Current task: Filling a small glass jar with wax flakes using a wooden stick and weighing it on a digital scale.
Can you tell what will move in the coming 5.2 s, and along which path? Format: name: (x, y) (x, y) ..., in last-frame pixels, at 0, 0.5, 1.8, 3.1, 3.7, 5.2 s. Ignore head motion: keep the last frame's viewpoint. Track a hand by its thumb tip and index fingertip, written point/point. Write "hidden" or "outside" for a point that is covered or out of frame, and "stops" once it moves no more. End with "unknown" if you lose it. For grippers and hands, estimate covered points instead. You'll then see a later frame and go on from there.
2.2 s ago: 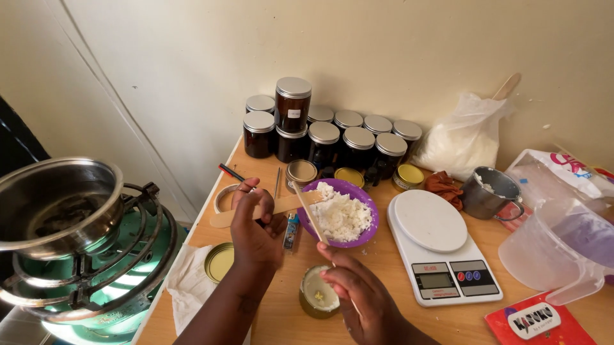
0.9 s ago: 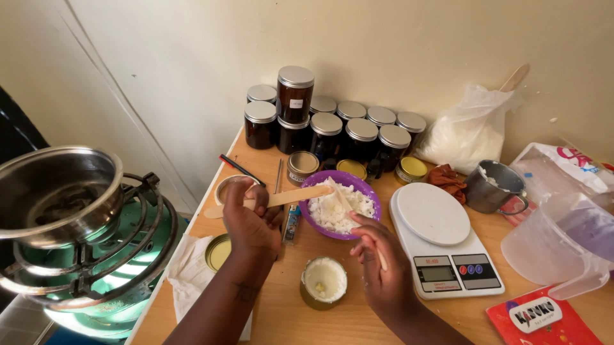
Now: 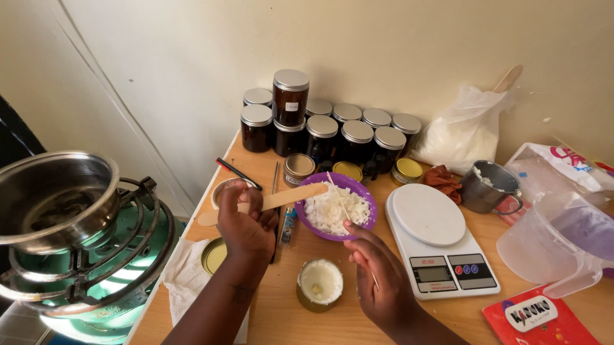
wide wooden stick: (264, 203) (265, 204) (265, 200) (259, 203) (291, 215) (289, 204)
wide wooden stick: (351, 225) (346, 226) (339, 232) (348, 223) (376, 216) (349, 220)
left hand: (247, 190)/(240, 196) (248, 187)/(243, 197) (249, 173)/(248, 190) (221, 183)/(236, 190) (255, 180)/(281, 199) (240, 177)/(271, 190)
right hand: (356, 257)/(347, 244) (350, 258)/(340, 244) (344, 269)/(333, 254) (359, 252)/(352, 240) (415, 204)/(401, 210) (366, 251)/(345, 226)

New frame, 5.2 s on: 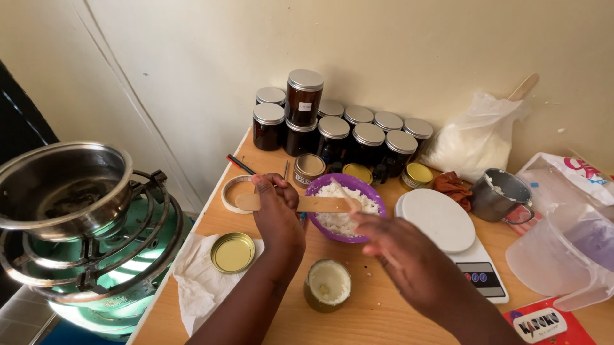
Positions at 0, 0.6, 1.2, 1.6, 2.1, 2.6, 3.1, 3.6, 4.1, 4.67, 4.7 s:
wide wooden stick: (299, 204) (292, 203) (303, 207) (304, 208) (287, 197) (292, 198) (348, 203) (455, 196) (389, 234) (385, 234) (384, 235)
wide wooden stick: (365, 222) (409, 208) (391, 214) (415, 203) (518, 171) (505, 183) (500, 186) stops
small glass jar with wax: (327, 286) (327, 286) (327, 286) (327, 286) (327, 286) (327, 286) (327, 286) (327, 286) (329, 282) (336, 274) (336, 274)
left hand: (252, 174)/(282, 189) (247, 175)/(274, 189) (275, 181)/(299, 199) (277, 187)/(302, 200) (267, 171)/(269, 186) (280, 180)/(279, 186) (346, 237)/(338, 180) (325, 297)/(316, 256) (333, 320)/(332, 253) (340, 300)/(345, 252) (341, 300)/(346, 252)
right hand: (376, 254)/(356, 228) (430, 221)/(406, 216) (416, 221)/(391, 218) (443, 202)/(418, 205) (543, 173)/(547, 173) (479, 191)/(494, 182) (362, 231)/(359, 202) (472, 176)/(473, 161) (405, 201)/(405, 191) (400, 207)/(395, 204) (395, 210)/(394, 210)

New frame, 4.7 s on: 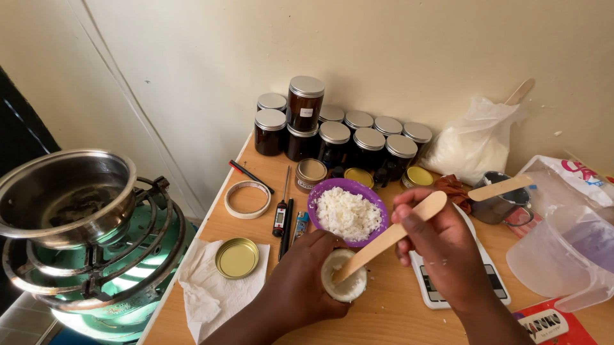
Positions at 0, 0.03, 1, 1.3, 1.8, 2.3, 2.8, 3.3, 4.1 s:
wide wooden stick: (390, 237) (389, 238) (317, 173) (323, 173) (328, 182) stops
small glass jar with wax: (342, 277) (343, 277) (295, 225) (299, 225) (304, 232) (302, 232) stops
small white tissue wad: hidden hidden hidden hidden hidden hidden (366, 295) (327, 275) (379, 276)
left hand: (347, 303)/(351, 256) (347, 302)/(351, 255) (318, 244)/(294, 211) (321, 245)/(295, 210) (324, 251)/(299, 212) (324, 254)/(302, 214) (321, 253)/(300, 215) stops
right hand: (404, 210)/(399, 207) (399, 213)/(397, 213) (337, 289)/(326, 279) (422, 284)/(416, 275) unknown

